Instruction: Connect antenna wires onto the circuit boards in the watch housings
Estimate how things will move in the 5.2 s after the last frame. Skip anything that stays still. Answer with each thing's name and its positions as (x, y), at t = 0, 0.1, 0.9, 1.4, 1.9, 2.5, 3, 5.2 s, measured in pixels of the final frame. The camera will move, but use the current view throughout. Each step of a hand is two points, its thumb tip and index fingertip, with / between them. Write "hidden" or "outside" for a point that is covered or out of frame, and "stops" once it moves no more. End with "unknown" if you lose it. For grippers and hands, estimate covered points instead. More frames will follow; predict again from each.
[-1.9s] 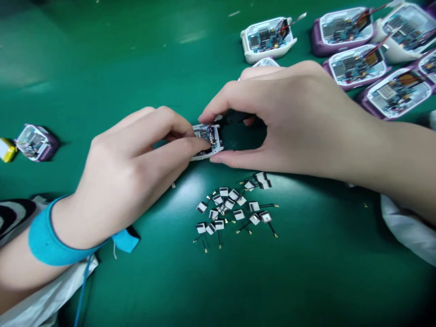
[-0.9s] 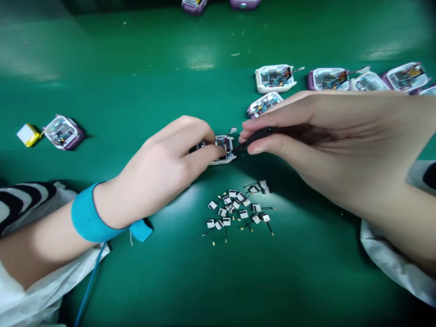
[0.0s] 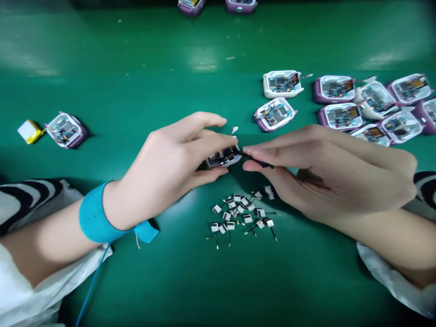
white watch housing: (223, 155) (221, 153) (219, 151) (224, 167) (226, 166) (237, 172) (245, 172) (16, 29)
purple watch housing: (241, 5) (241, 5) (241, 5) (241, 5) (241, 5) (241, 5) (241, 5) outside
black pressing stick: (256, 160) (254, 158) (280, 129) (267, 151) (248, 174) (255, 171) (260, 169) hidden
small square antenna with wire: hidden (212, 156) (219, 150) (222, 169) hidden hidden hidden hidden
left hand: (224, 168)/(233, 146) (224, 166)/(238, 133) (222, 163)/(235, 136) (228, 184)/(236, 112) (233, 184)/(251, 121) (235, 188)/(264, 120) (239, 188)/(256, 126) unknown
right hand: (255, 157)/(254, 169) (256, 154)/(253, 170) (276, 125)/(300, 131) (242, 161)/(249, 156) (238, 173)/(241, 166) (251, 168)/(252, 161) (277, 154)/(246, 154) (164, 6)/(172, 1)

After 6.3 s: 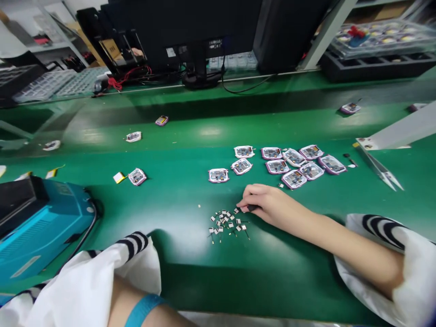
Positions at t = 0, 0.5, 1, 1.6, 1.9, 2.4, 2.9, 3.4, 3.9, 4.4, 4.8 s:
black pressing stick: hidden hidden hidden (235, 170) (236, 170) (237, 168) (236, 168) (236, 168) (235, 169) (245, 166) (240, 171)
small square antenna with wire: (237, 210) (231, 192) (219, 181) hidden hidden hidden hidden hidden hidden hidden hidden
left hand: outside/(213, 310) (235, 197)/(235, 191) (217, 183)/(219, 181) (221, 177)/(222, 179) stops
right hand: (247, 206)/(237, 209) (230, 191)/(234, 193) (226, 185)/(226, 184) (225, 182)/(223, 168) (225, 182)/(224, 169) (226, 183)/(224, 168) (227, 180)/(224, 169) (226, 181)/(224, 168) (224, 183)/(224, 167) (240, 173)/(238, 163) (236, 172)/(234, 170)

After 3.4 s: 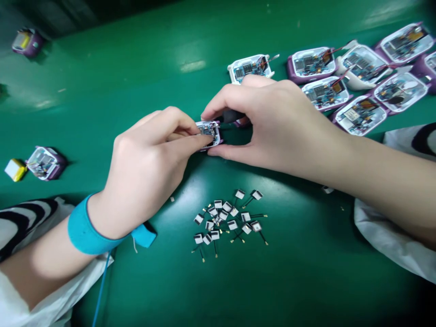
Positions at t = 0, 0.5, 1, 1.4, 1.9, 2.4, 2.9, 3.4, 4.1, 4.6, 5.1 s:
purple watch housing: (207, 134) (207, 134) (203, 136) (202, 135) (202, 136) (201, 137) (198, 135) (203, 135) (215, 151) (222, 148) (229, 148)
black pressing stick: (230, 115) (228, 119) (260, 99) (242, 118) (231, 121) (221, 136) (215, 135) (220, 117) hidden hidden (254, 156)
left hand: (202, 143)/(212, 140) (200, 143)/(209, 140) (204, 140)/(208, 143) (204, 142)/(206, 142) (203, 143)/(206, 150) (200, 142)/(197, 152) (196, 143)/(200, 153) (197, 146)/(207, 147) (217, 166)/(230, 93) (226, 170)/(221, 79) (231, 173)/(219, 85)
right hand: (212, 148)/(205, 121) (209, 153)/(205, 118) (244, 124)/(235, 95) (231, 124)/(225, 121) (220, 123)/(220, 126) (217, 133)/(212, 138) (215, 132)/(206, 144) (214, 124)/(226, 127) (225, 149)/(226, 153) (236, 130)/(235, 144) (250, 120)/(217, 129)

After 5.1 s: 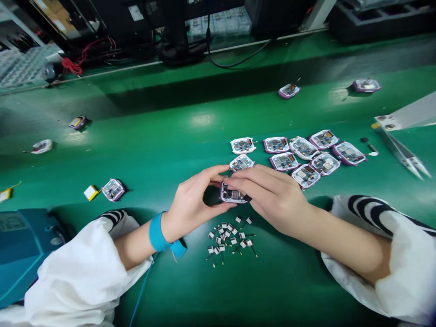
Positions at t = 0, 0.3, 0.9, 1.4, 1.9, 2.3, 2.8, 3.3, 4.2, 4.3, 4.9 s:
purple watch housing: (234, 192) (232, 190) (228, 189) (249, 183) (201, 122) (189, 129) stops
purple watch housing: (289, 91) (289, 91) (289, 91) (289, 91) (272, 94) (262, 102) (223, 194) stops
black pressing stick: (245, 197) (238, 187) (227, 173) hidden hidden hidden hidden hidden hidden hidden hidden
left hand: (235, 204)/(231, 167) (237, 204)/(227, 168) (235, 203)/(225, 174) (251, 196)/(246, 159) (202, 128)/(191, 106) (243, 226)/(263, 241) (216, 209)/(224, 203) (218, 206)/(222, 201) (216, 199)/(218, 197) (217, 199)/(218, 199) (219, 203)/(222, 201)
right hand: (243, 183)/(229, 183) (233, 181)/(230, 183) (232, 184)/(226, 182) (248, 180)/(247, 181) (273, 88)/(268, 91) (266, 106)/(266, 97) (232, 201)/(225, 187) (232, 192)/(223, 184) (230, 204)/(231, 200) (229, 205)/(233, 202) (228, 208)/(224, 181)

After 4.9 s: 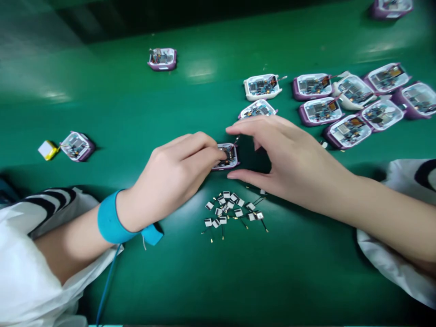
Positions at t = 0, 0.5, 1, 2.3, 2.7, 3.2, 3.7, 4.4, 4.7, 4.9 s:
left hand: (220, 164)/(225, 162) (221, 166)/(226, 164) (228, 160)/(233, 157) (224, 165)/(231, 158) (223, 163)/(229, 159) (222, 162)/(229, 155) (223, 165)/(230, 160) stops

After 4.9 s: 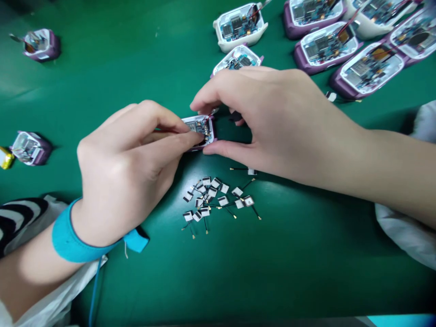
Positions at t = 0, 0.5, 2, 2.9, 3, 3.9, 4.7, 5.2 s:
purple watch housing: (199, 132) (199, 132) (184, 134) (185, 137) (186, 134) (191, 159) (186, 139) (190, 151)
black pressing stick: (235, 116) (236, 116) (209, 132) (208, 140) (209, 127) hidden (213, 139) (210, 146)
left hand: (191, 149)/(200, 139) (188, 148)/(201, 139) (185, 143)/(190, 150) (182, 141)/(193, 147) (185, 140)/(193, 147) (147, 144)/(196, 83) (195, 159)/(188, 69) (203, 175)/(190, 72)
right hand: (209, 145)/(195, 109) (208, 145)/(197, 112) (200, 136)/(211, 129) (200, 136)/(225, 154) (196, 129)/(227, 145) unknown

